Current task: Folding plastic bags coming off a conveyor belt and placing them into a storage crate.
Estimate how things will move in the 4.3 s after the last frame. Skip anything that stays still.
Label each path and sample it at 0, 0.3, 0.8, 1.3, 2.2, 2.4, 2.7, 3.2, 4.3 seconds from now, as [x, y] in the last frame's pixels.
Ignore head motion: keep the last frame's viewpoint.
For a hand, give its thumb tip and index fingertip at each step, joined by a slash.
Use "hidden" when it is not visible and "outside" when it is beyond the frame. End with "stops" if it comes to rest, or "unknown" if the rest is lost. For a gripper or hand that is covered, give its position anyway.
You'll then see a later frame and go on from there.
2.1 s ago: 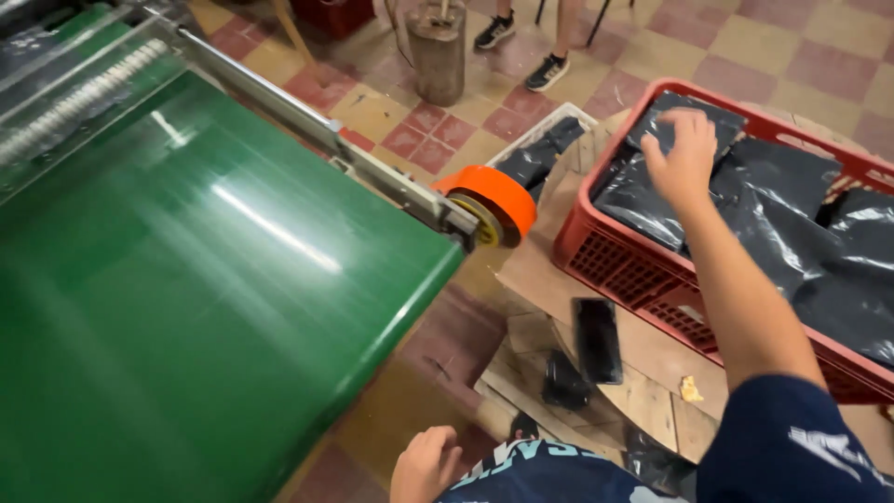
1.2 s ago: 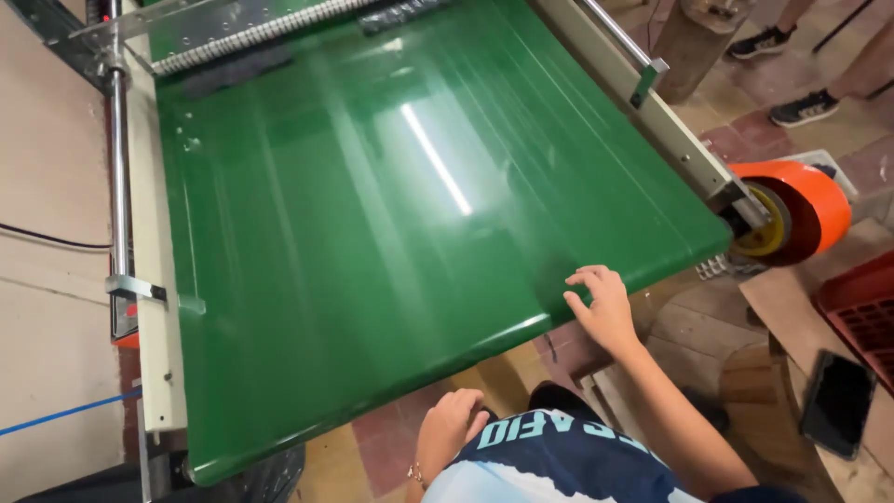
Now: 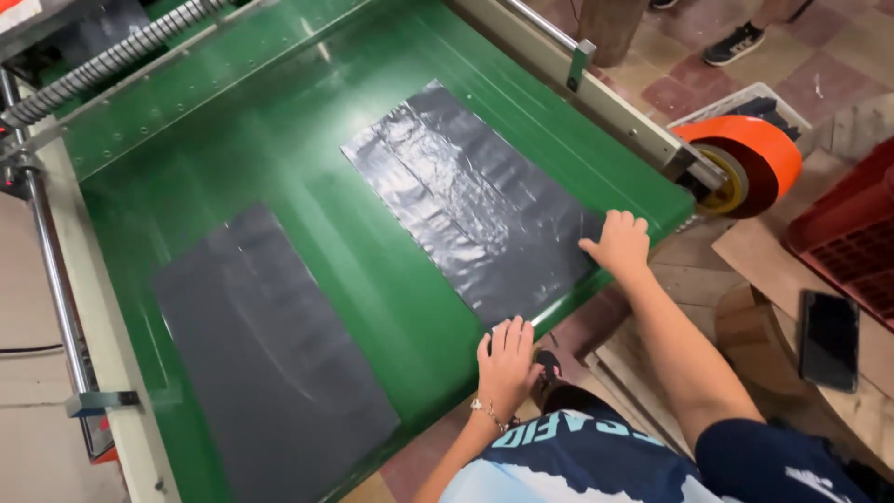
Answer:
black plastic bag: [468, 203] [481, 191] [514, 134] [498, 132] [469, 137] [471, 131] [476, 180] [488, 185] [520, 213]
left hand: [540, 370]/[530, 328] [554, 343]/[523, 317] [512, 326]/[506, 320] [426, 224]/[420, 221] [457, 182]/[459, 184] [396, 204]/[438, 194] [391, 282]/[416, 268] [499, 227]/[474, 204] [482, 226]/[475, 241]
right hand: [580, 243]/[611, 222] [585, 244]/[608, 240] [610, 219]/[601, 220] [546, 159]/[546, 150] [481, 153]/[479, 144] [494, 152]/[491, 145] [549, 204]/[543, 202] [473, 235]/[462, 199] [543, 243]/[532, 241]

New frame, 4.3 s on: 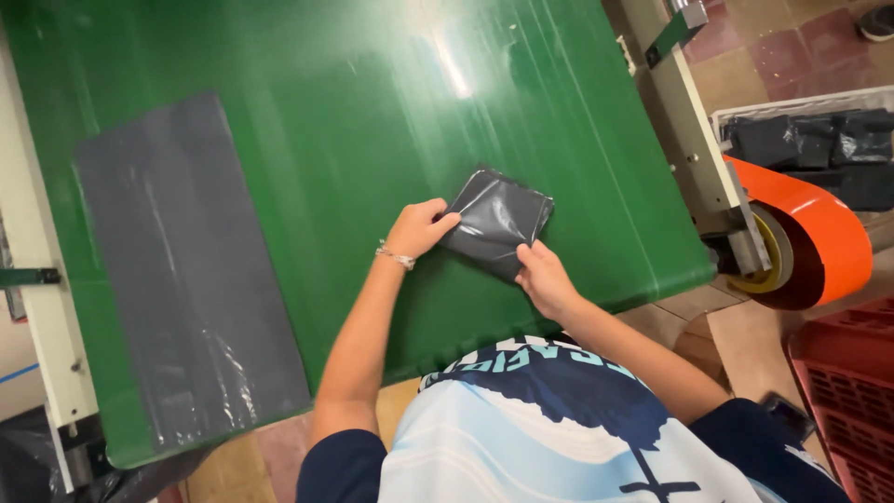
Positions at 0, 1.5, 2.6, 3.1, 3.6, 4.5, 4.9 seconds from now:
black plastic bag: [191, 272] [227, 316] [187, 246] [255, 205] [241, 200] [216, 242] [239, 258]
left hand: [455, 211]/[444, 221] [191, 413]/[192, 411] [85, 349]/[82, 343] [106, 172]/[103, 175] [127, 193]/[161, 189] [131, 311]/[102, 292] [183, 338]/[177, 335]
right hand: [519, 248]/[509, 239] [249, 432]/[226, 375] [228, 301]/[224, 291] [214, 131]/[220, 113] [226, 130]/[224, 109] [247, 259]/[226, 252] [196, 335]/[162, 319]

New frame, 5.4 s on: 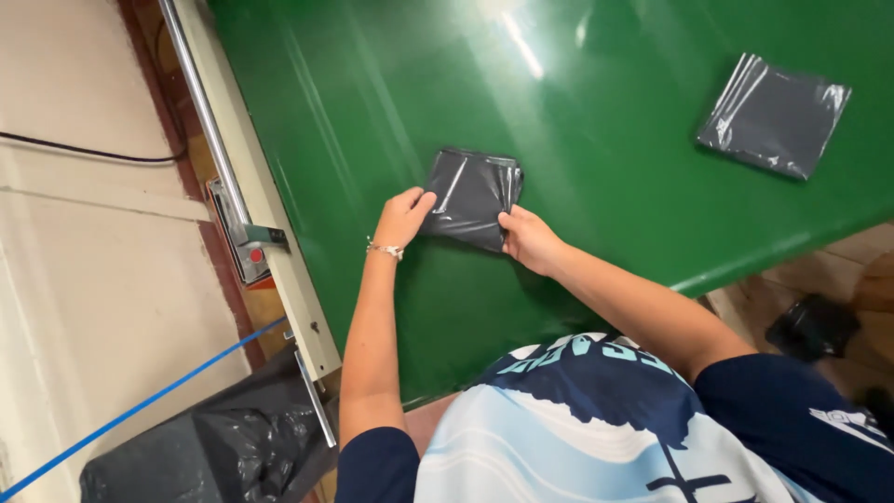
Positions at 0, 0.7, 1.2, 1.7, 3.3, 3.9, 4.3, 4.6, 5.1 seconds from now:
black plastic bag: [472, 198] [684, 153] [778, 116] [789, 119] outside outside hidden hidden hidden
left hand: [430, 187]/[428, 202] [645, 143]/[624, 135] [738, 104]/[714, 104] [760, 95]/[739, 82] outside outside outside outside outside
right hand: [495, 212]/[487, 208] [711, 177]/[746, 140] [821, 130]/[864, 92] [817, 130]/[884, 65] outside outside outside outside outside

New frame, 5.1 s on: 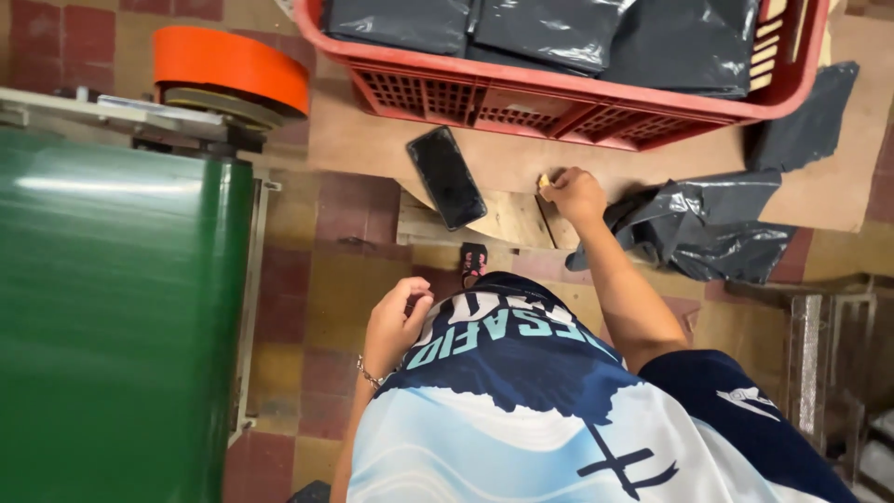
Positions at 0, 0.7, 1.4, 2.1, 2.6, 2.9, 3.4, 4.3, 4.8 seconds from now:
black plastic bag: hidden hidden hidden outside [8, 359] outside outside [27, 325] outside
small yellow cracker piece: [545, 186] [384, 323] hidden hidden hidden hidden hidden hidden hidden
left hand: [429, 297]/[428, 285] [328, 398]/[334, 385] outside/[258, 496] [217, 428]/[186, 422] [242, 394]/[176, 399] [191, 394]/[165, 402] [115, 469]/[106, 465] outside outside
right hand: [543, 193]/[559, 190] [281, 446]/[293, 431] outside [120, 315]/[123, 289] [196, 275]/[212, 239] [134, 279]/[115, 249] [168, 318]/[127, 293] outside outside

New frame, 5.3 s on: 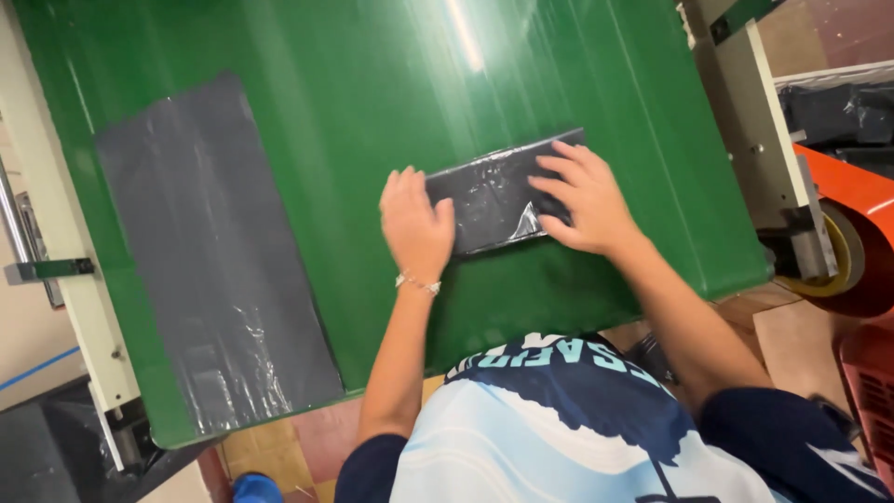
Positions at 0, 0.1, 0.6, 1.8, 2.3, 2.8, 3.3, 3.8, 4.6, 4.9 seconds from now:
black plastic bag: [496, 198] [497, 205] [495, 199] [519, 201] [503, 209] stops
black plastic bag: [218, 258] [218, 258] [218, 258] [218, 258] [227, 254] [230, 247] [243, 267] [253, 263] [243, 249] [244, 280]
left hand: [446, 206]/[420, 180] [484, 205]/[460, 170] [456, 264]/[444, 246] [480, 200]/[465, 196] [325, 400]/[286, 357] [288, 380]/[277, 367] [292, 411]/[269, 375] [279, 402]/[272, 384] [194, 411]/[201, 397] [149, 431]/[162, 417]
right hand: [528, 221]/[524, 190] [482, 224]/[482, 176] [497, 237]/[495, 186] [560, 217]/[552, 220] [350, 391]/[309, 361] [295, 364]/[278, 348] [278, 355]/[256, 332] [297, 323]/[329, 314] [304, 370]/[294, 357] [315, 367]/[312, 369]

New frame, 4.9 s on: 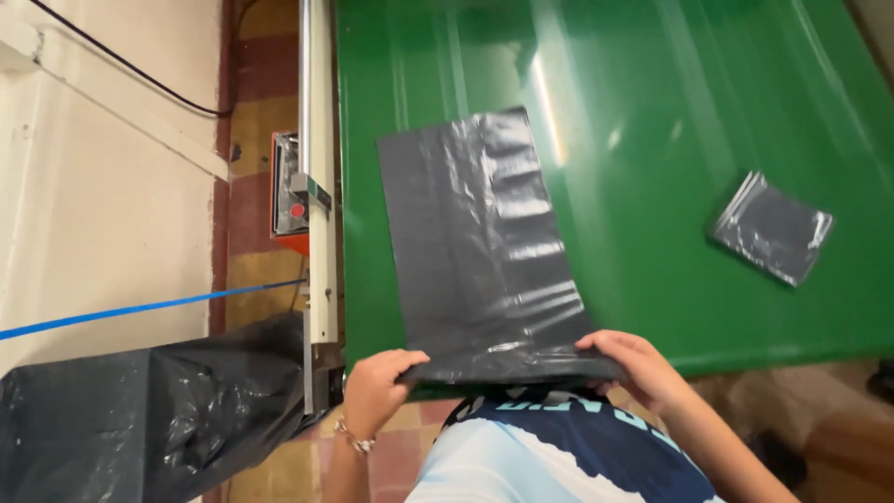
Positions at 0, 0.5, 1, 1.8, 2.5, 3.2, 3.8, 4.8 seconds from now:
black plastic bag: [482, 251] [473, 208] [477, 215] [470, 237] [506, 263] [506, 238] [753, 221] [874, 288]
left hand: [406, 365]/[424, 352] [401, 153]/[395, 154] [409, 160]/[397, 155] [376, 251]/[380, 240] [483, 288]/[476, 298] [497, 218]/[482, 215] [741, 198]/[721, 196] outside
right hand: [598, 331]/[580, 337] [522, 134]/[531, 140] [504, 144]/[511, 126] [539, 243]/[534, 238] [493, 318]/[484, 309] [531, 251]/[526, 254] [809, 246]/[850, 223] outside

